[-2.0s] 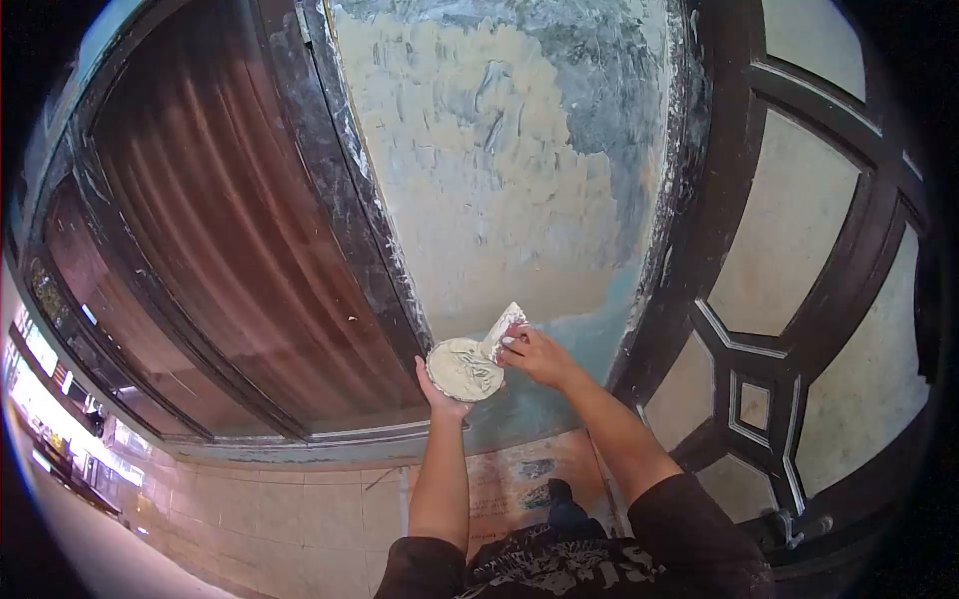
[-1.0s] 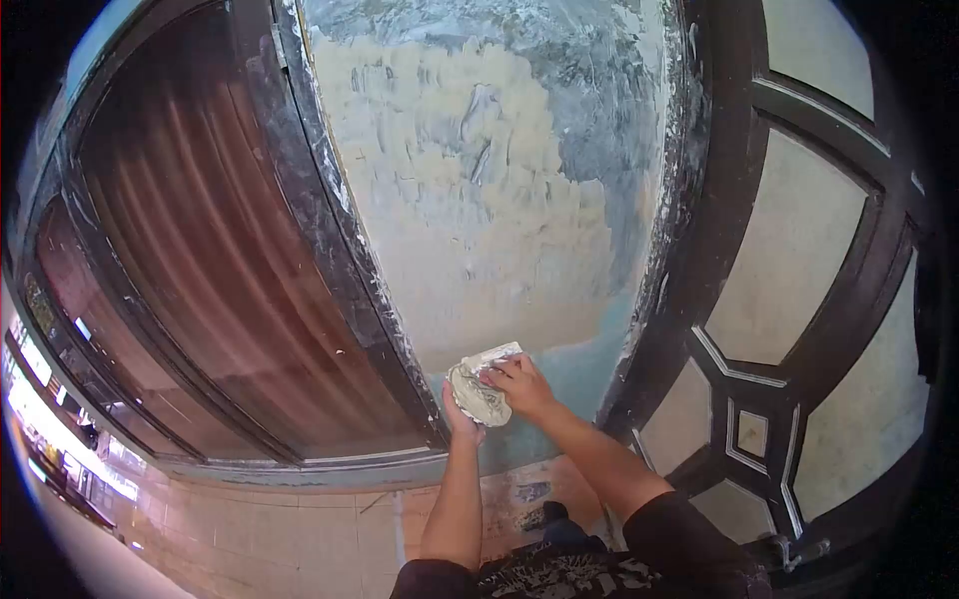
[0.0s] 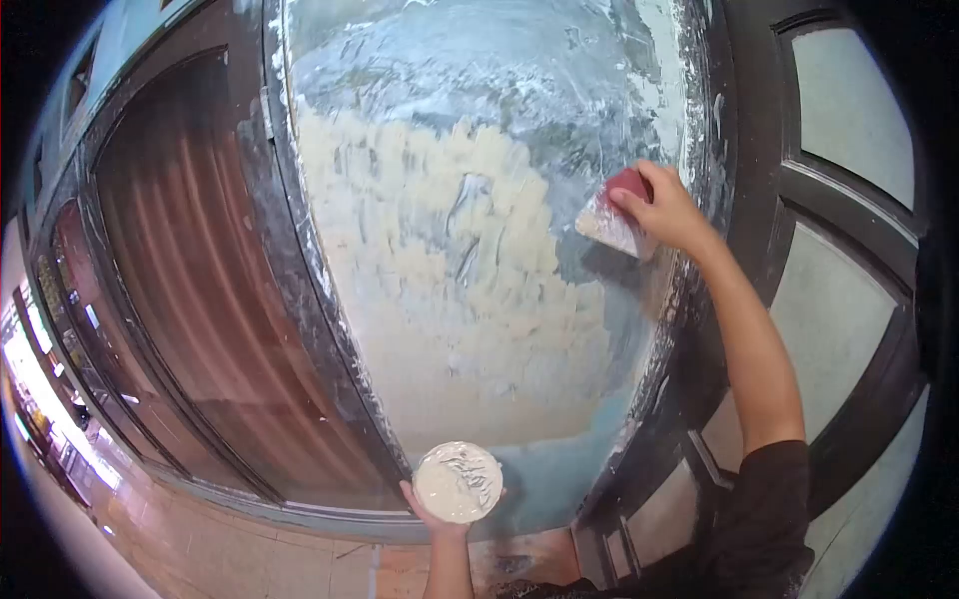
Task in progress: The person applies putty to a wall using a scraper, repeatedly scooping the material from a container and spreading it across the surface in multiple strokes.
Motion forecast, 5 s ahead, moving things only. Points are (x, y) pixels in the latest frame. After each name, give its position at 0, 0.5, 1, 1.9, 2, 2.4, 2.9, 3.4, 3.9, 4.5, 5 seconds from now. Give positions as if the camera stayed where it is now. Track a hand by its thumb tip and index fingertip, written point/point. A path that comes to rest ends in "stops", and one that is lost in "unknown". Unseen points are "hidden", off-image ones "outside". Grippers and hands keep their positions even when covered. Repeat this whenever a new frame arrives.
round container of putty: (457, 482) (464, 475) (461, 454) (444, 459) (447, 455) (438, 465) (425, 473) (423, 480) (422, 490) stops
red-handled putty scraper: (616, 214) (582, 134) (568, 136) (565, 143) (571, 133) (566, 147) (566, 149) (563, 153) (565, 160) (575, 158) (580, 144)
left hand: (396, 484)/(443, 451) (408, 486)/(449, 442) (404, 467)/(442, 423) (387, 477)/(415, 434) (391, 471)/(423, 426) (384, 482)/(419, 435) (371, 498)/(399, 448) (366, 500)/(398, 449) (364, 510)/(394, 460) stops
right hand: (615, 196)/(629, 183) (567, 113)/(582, 103) (556, 121)/(577, 106) (557, 127)/(575, 110) (567, 112)/(585, 101) (562, 128)/(579, 112) (563, 130)/(577, 113) (558, 132)/(579, 120) (566, 138)/(584, 128) (572, 139)/(592, 129) (576, 123)/(598, 118)

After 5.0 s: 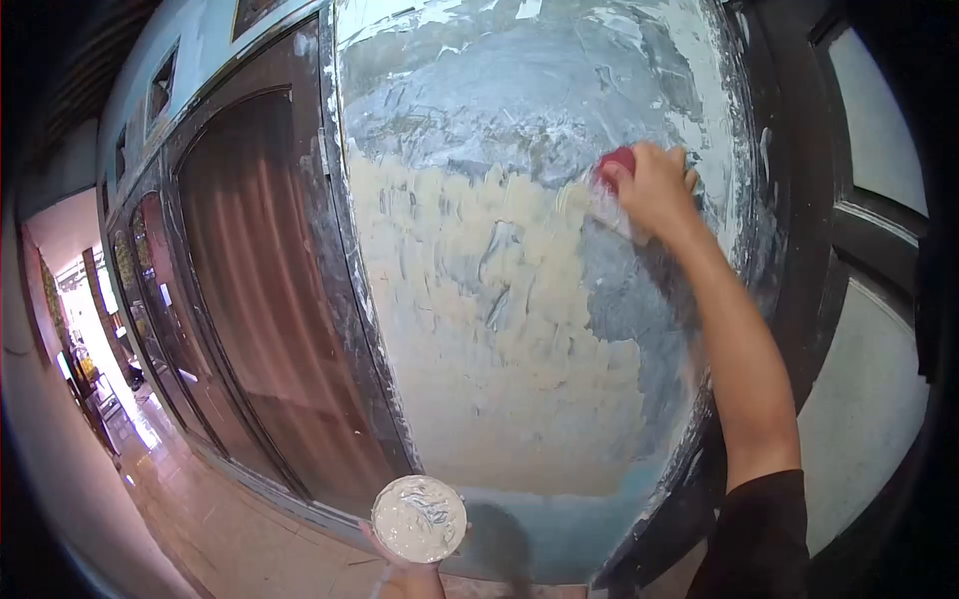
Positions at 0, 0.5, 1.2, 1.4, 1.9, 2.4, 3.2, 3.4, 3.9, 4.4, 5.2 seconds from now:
round container of putty: (418, 520) (421, 511) (421, 514) (428, 509) (440, 480) (453, 434) (454, 437) (457, 439) (473, 445) (484, 450) (470, 453)
red-handled putty scraper: (614, 192) (604, 194) (625, 182) (614, 228) (598, 211) (526, 362) (522, 380) (529, 360) (527, 381) (606, 288) (617, 275)
left hand: (358, 523)/(400, 484) (361, 515)/(406, 477) (360, 517)/(407, 478) (365, 514)/(410, 476) (369, 478)/(423, 439) (369, 423)/(434, 383) (368, 425)/(436, 384) (370, 426)/(438, 385) (388, 428)/(461, 391) (401, 436)/(472, 401) (388, 441)/(456, 405)
right hand: (608, 170)/(635, 164) (600, 172)/(626, 163) (629, 157)/(650, 160) (615, 205)/(638, 195) (611, 198)/(618, 196) (551, 422)/(533, 414) (532, 442)/(516, 429) (533, 424)/(525, 410) (536, 448)/(520, 431) (628, 298)/(618, 282) (630, 258)/(633, 246)

